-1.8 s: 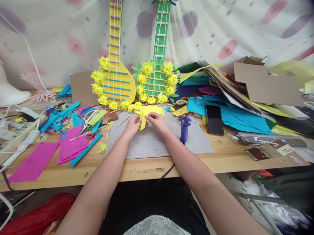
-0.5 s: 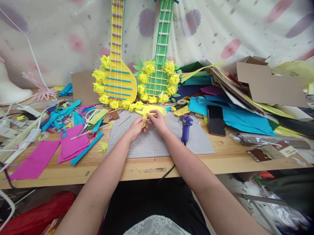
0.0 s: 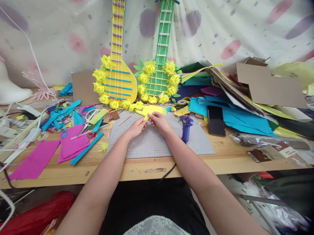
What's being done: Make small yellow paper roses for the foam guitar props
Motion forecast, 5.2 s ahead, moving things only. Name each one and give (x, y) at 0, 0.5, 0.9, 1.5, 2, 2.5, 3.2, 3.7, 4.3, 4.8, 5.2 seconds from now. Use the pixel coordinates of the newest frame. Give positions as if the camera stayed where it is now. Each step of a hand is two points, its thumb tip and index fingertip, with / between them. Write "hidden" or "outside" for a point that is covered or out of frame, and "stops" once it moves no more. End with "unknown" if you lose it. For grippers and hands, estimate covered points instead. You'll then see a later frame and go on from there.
folded yellow paper strip: (146, 118) (145, 119) (144, 117) (159, 112) (162, 108) (143, 124) (145, 122) (147, 117) stops
narrow folded yellow paper strip: (139, 112) (139, 112) (139, 112) (139, 110) (145, 108) hidden hidden hidden hidden hidden hidden
left hand: (149, 121)/(148, 124) (150, 121)/(149, 123) (147, 118)/(147, 123) (143, 114)/(146, 114) (148, 112)/(148, 111) (146, 115)/(147, 117) (149, 119)/(149, 121) unknown
right hand: (148, 114)/(151, 117) (147, 115)/(148, 114) (145, 116)/(147, 117) (157, 108)/(160, 114) (161, 106)/(164, 111) (147, 116)/(151, 120) (146, 116)/(149, 120) (149, 113)/(149, 116) (148, 113)/(152, 117) (149, 112)/(152, 116) (148, 115)/(150, 116)

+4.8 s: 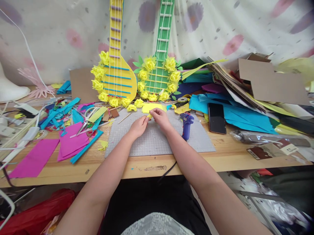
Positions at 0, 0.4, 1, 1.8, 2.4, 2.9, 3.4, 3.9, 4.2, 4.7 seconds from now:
left hand: (149, 118)/(148, 124) (148, 116)/(149, 121) (149, 116)/(150, 122) (151, 117)/(153, 122) (148, 115)/(151, 120) (148, 117)/(150, 119) (142, 111)/(151, 119) (146, 114)/(153, 119) (147, 114)/(153, 120) (152, 119)/(151, 122)

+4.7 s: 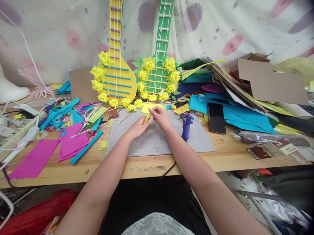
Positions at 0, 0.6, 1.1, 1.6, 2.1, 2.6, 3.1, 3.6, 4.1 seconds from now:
folded yellow paper strip: (147, 118) (145, 116) (134, 109) (132, 108) (131, 110) (135, 109) (131, 108) (136, 111) hidden
small round wire spool: (182, 100) (182, 100) (182, 100) (180, 99) (154, 104) (144, 115) (143, 115) (145, 116) (144, 117)
left hand: (152, 119)/(151, 122) (149, 117)/(151, 122) (137, 110)/(140, 112) (134, 109)/(138, 110) (134, 109)/(138, 109) (140, 112)/(138, 116) (139, 112)/(137, 110) (142, 115)/(142, 114) unknown
right hand: (149, 108)/(152, 112) (144, 112)/(151, 115) (176, 98)/(178, 97) (183, 102)/(182, 101) (152, 101)/(161, 100) (146, 109)/(149, 114) (139, 119)/(146, 118) (142, 119)/(149, 121) (142, 121)/(150, 122)

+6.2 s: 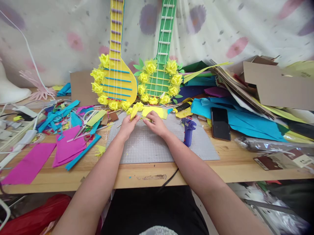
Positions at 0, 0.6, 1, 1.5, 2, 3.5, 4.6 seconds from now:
folded yellow paper strip: (133, 113) (133, 113) (133, 113) (132, 113) (132, 113) (141, 117) (145, 120)
left hand: (141, 116)/(137, 119) (142, 116)/(135, 120) (142, 114)/(137, 119) (141, 113)/(136, 119) (139, 114)/(136, 119) (139, 112)/(147, 118) (142, 114)/(148, 116)
right hand: (143, 119)/(146, 122) (150, 111)/(149, 115) (148, 115)/(149, 113) (141, 120)/(139, 117) (143, 118)/(140, 117) (143, 119)/(144, 121) (146, 117)/(146, 118)

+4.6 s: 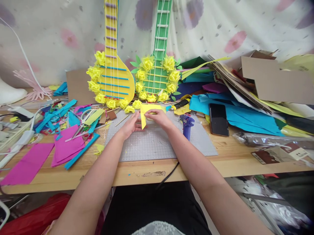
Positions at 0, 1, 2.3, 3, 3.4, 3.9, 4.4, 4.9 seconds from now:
left hand: (140, 112)/(146, 113) (139, 113)/(139, 115) (144, 115)/(143, 116) (144, 116)/(143, 115) (142, 115)/(139, 114) stops

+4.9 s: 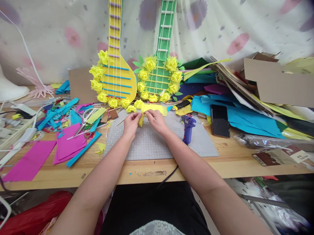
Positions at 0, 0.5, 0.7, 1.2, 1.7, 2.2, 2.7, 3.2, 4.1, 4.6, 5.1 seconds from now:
right hand: (146, 113)/(143, 116) (147, 112)/(148, 111) (146, 113)/(146, 114) (145, 114)/(145, 115) (144, 114)/(144, 115) (143, 113)/(143, 114) (147, 114)/(143, 114) (147, 114)/(146, 112) (149, 113)/(148, 113) (146, 113)/(145, 114) (144, 114)/(143, 114)

